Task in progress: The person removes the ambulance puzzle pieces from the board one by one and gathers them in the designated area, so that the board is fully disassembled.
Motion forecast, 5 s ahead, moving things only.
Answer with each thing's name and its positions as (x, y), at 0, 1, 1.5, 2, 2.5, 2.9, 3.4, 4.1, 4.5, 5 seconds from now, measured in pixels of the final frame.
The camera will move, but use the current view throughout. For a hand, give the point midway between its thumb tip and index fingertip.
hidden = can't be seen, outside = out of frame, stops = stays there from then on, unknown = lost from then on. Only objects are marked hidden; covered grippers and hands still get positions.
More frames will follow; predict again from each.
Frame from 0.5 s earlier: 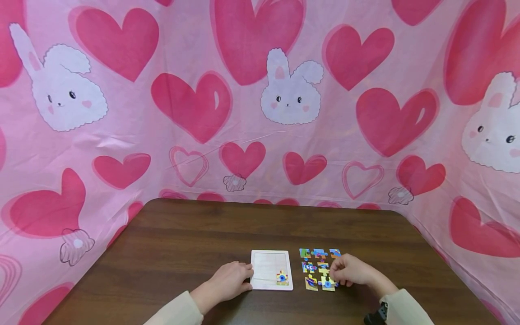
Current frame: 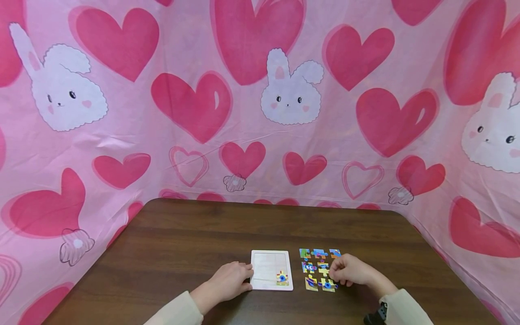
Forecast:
right hand: (333, 282) (309, 268) (297, 269) (286, 276) (283, 280) (282, 280) (283, 280) (282, 275) stops

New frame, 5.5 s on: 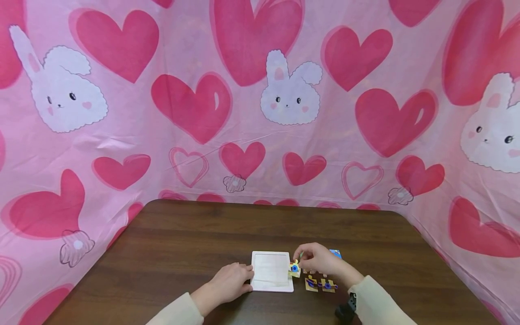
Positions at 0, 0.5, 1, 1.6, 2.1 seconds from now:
yellow puzzle piece with blue wheel: (294, 269) (311, 265) (328, 268) (344, 279) hidden
right hand: (297, 267) (315, 263) (333, 264) (347, 275) unknown

